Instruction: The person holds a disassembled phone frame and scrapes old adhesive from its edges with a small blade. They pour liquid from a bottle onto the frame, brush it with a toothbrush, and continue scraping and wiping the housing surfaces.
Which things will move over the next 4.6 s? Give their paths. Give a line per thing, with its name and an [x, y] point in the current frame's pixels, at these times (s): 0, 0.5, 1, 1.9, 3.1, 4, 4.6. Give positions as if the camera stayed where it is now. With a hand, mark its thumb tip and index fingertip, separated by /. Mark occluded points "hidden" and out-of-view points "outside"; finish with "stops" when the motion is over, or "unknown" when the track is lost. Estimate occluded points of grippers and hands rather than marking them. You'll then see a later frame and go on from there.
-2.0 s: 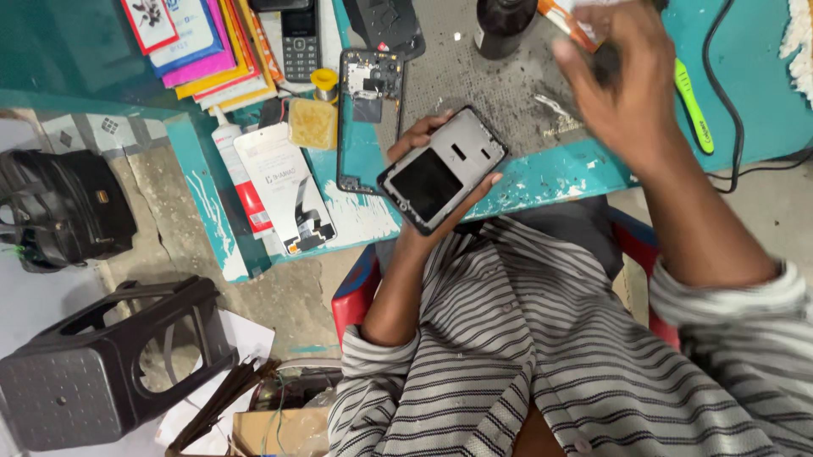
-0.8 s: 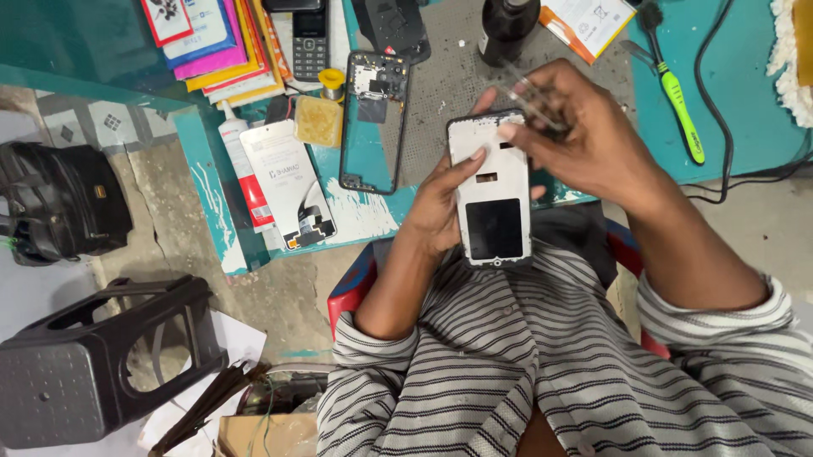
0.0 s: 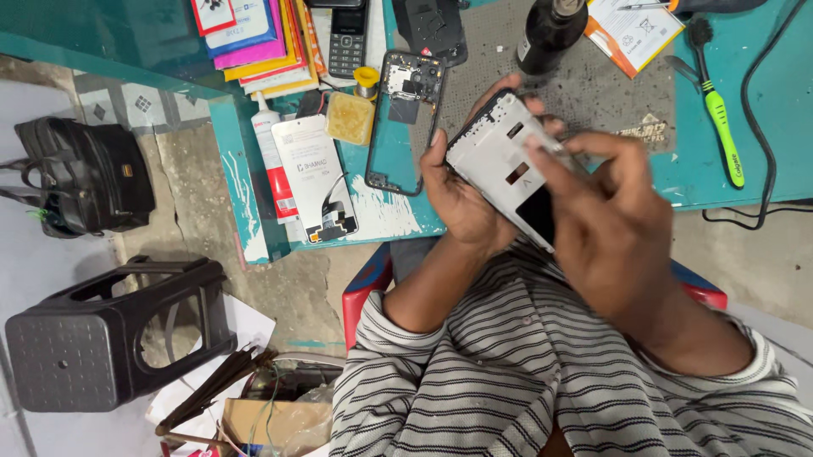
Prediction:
silver and black phone frame: [511, 171] [527, 165] [526, 176] [550, 154] [546, 155] [522, 177] [529, 177]
metal tweezers: [568, 160] [548, 184] [584, 148] [527, 192] [552, 185] [585, 137] [606, 130]
left hand: [431, 133]/[513, 92] [450, 144]/[542, 114] [452, 153]/[542, 112] [438, 142]/[531, 93] [365, 209]/[567, 101] [393, 258]/[513, 119] [373, 228]/[531, 102]
right hand: [563, 194]/[537, 151] [534, 207]/[506, 172] [552, 183]/[530, 145] [511, 206]/[480, 170] [530, 207]/[505, 175] [570, 166]/[542, 128] [574, 158]/[543, 101]

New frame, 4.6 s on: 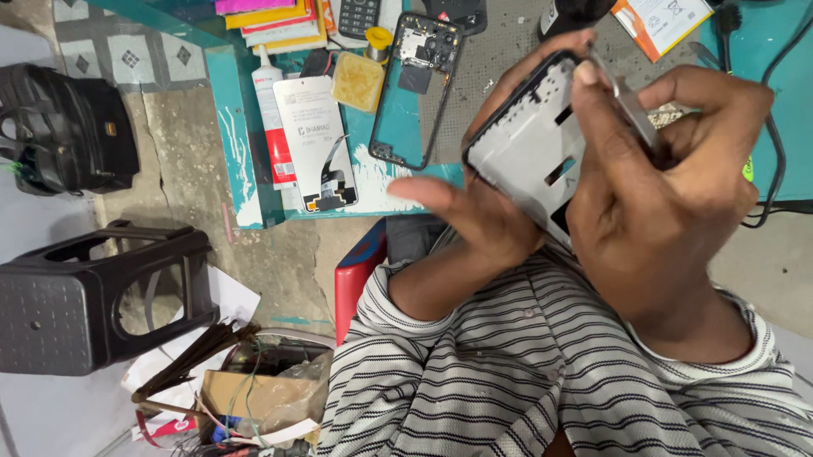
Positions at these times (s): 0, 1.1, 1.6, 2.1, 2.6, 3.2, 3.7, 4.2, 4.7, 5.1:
silver and black phone frame: [544, 155] [581, 169] [580, 174] [583, 173] [566, 140] [531, 153] [547, 141] [542, 157] [562, 171] [563, 169]
metal tweezers: [630, 109] [593, 164] [593, 171] [591, 164] [567, 169] [608, 113] [555, 164] [619, 126] [562, 184] [565, 185]
left hand: [376, 198]/[554, 75] [395, 161]/[624, 113] [393, 153]/[621, 116] [400, 160]/[623, 111] [398, 212]/[587, 77] [439, 228]/[544, 88] [393, 222]/[563, 81] [369, 208]/[586, 85] [361, 217]/[597, 95] [371, 196]/[599, 87]
right hand: [592, 138]/[568, 73] [583, 179]/[545, 147] [580, 180]/[542, 151] [581, 175]/[544, 143] [558, 166]/[538, 129] [593, 135]/[572, 92] [556, 172]/[529, 134] [590, 147]/[567, 100] [559, 208]/[526, 170] [559, 208]/[520, 169]

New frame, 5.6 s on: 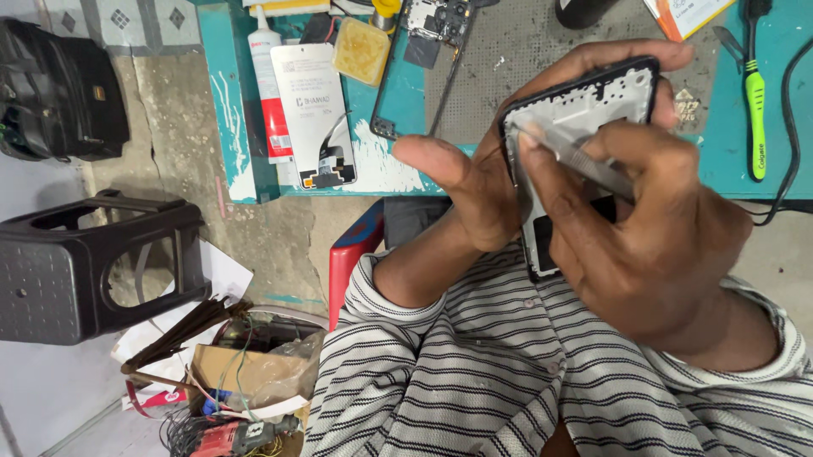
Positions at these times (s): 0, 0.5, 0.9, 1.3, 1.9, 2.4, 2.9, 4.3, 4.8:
silver and black phone frame: [579, 159] [543, 136] [546, 121] [530, 130] [539, 122] [557, 92] [569, 116] [531, 118] [528, 122]
left hand: [373, 172]/[627, 71] [406, 201]/[581, 60] [414, 218]/[562, 56] [439, 220]/[541, 46] [414, 214]/[565, 39] [414, 169]/[600, 1] [398, 160]/[620, 42] [432, 245]/[555, 34] [459, 268]/[538, 41]
right hand: [565, 182]/[531, 140] [584, 150]/[564, 103] [554, 138]/[527, 102] [594, 120]/[579, 71] [583, 141]/[560, 85] [560, 127]/[540, 86] [568, 161]/[530, 124] [597, 109]/[578, 59] [585, 105]/[579, 66]

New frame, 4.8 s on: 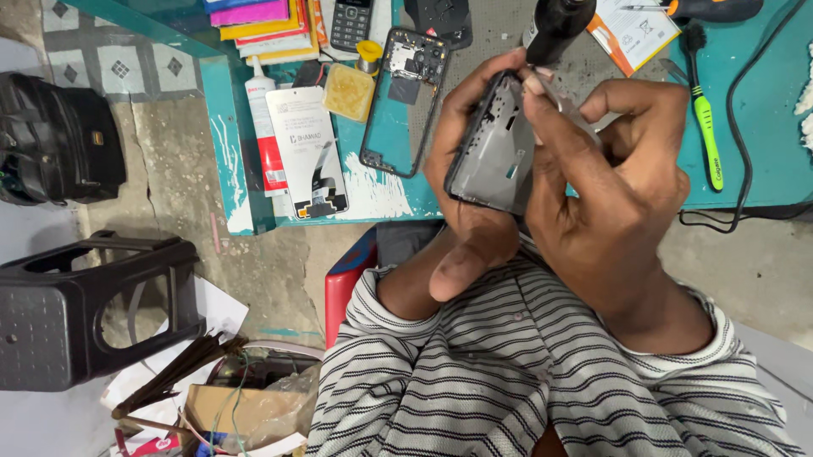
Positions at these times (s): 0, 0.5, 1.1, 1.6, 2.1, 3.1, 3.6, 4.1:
silver and black phone frame: [498, 150] [494, 149] [509, 150] [484, 173] [496, 219] [508, 228] [508, 221] [508, 229]
metal tweezers: hidden [540, 151] [527, 183] [594, 113] stops
green and black toothbrush: [701, 108] [701, 108] [701, 108] [701, 108] [710, 111] [631, 150] [634, 150] [618, 147]
left hand: [445, 286]/[502, 80] [403, 249]/[517, 72] [362, 191]/[533, 77] [318, 89]/[513, 59] [401, 114]/[538, 122] [422, 129]/[564, 156] [420, 144]/[563, 128] [418, 140]/[561, 148]
right hand: [548, 133]/[536, 101] [534, 160]/[508, 124] [533, 192]/[502, 165] [607, 115]/[602, 111] [695, 114]/[705, 96] [554, 152]/[569, 137] [566, 154]/[589, 141] [551, 161]/[566, 137]

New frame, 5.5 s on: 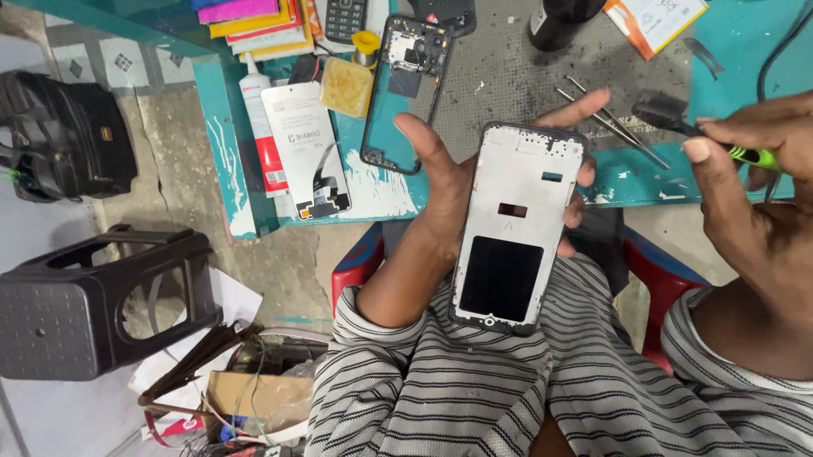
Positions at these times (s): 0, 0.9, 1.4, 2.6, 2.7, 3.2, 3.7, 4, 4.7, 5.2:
silver and black phone frame: [516, 226] [471, 238] [477, 241] [495, 242] [500, 247] [549, 269] [558, 270] [558, 266] stops
green and black toothbrush: [743, 150] [726, 112] [691, 107] stops
small metal blade: [703, 56] [698, 55] [696, 55] [734, 41] [734, 44] [577, 173] [580, 170] [577, 167] [587, 170] [592, 174]
left hand: [388, 123]/[591, 108] [387, 139]/[527, 143] [396, 139]/[537, 142] [395, 127]/[567, 132] [395, 127]/[576, 128] [429, 137]/[621, 179] [447, 140]/[618, 226] [451, 148]/[622, 214] [450, 153]/[617, 208] [455, 151]/[621, 205]
right hand: [700, 155]/[718, 138] [681, 92]/[691, 84] [702, 74]/[723, 62] [734, 66]/[739, 39] [732, 72]/[749, 57] [602, 176]/[635, 168] [590, 174]/[621, 153] [587, 180]/[593, 161] [598, 179]/[633, 171] [609, 188]/[635, 173]

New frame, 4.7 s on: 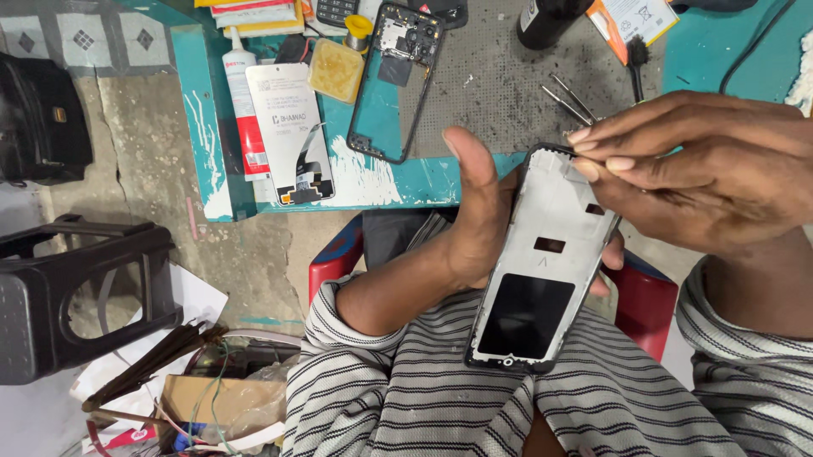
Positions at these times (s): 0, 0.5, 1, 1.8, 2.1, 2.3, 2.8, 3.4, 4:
silver and black phone frame: [545, 258] [545, 259] [542, 253] [544, 254] [543, 253] [542, 253] [542, 244] [540, 239] [532, 241]
small metal blade: [578, 169] [582, 174] [584, 168] [574, 169] [567, 168] [565, 166] [565, 155] [559, 151] [580, 160]
left hand: [442, 148]/[601, 210] [447, 147]/[605, 208] [442, 142]/[600, 205] [455, 154]/[606, 210] [462, 165]/[606, 206] [463, 164]/[608, 203] [449, 158]/[602, 186] [450, 147]/[598, 183] [421, 157]/[585, 187]
right hand: [588, 178]/[624, 169] [597, 189]/[625, 173] [606, 184]/[640, 170] [583, 169]/[618, 158] [584, 189]/[586, 167] [579, 176]/[599, 162] [574, 144]/[616, 138] [567, 152]/[610, 148] [597, 165]/[619, 151]

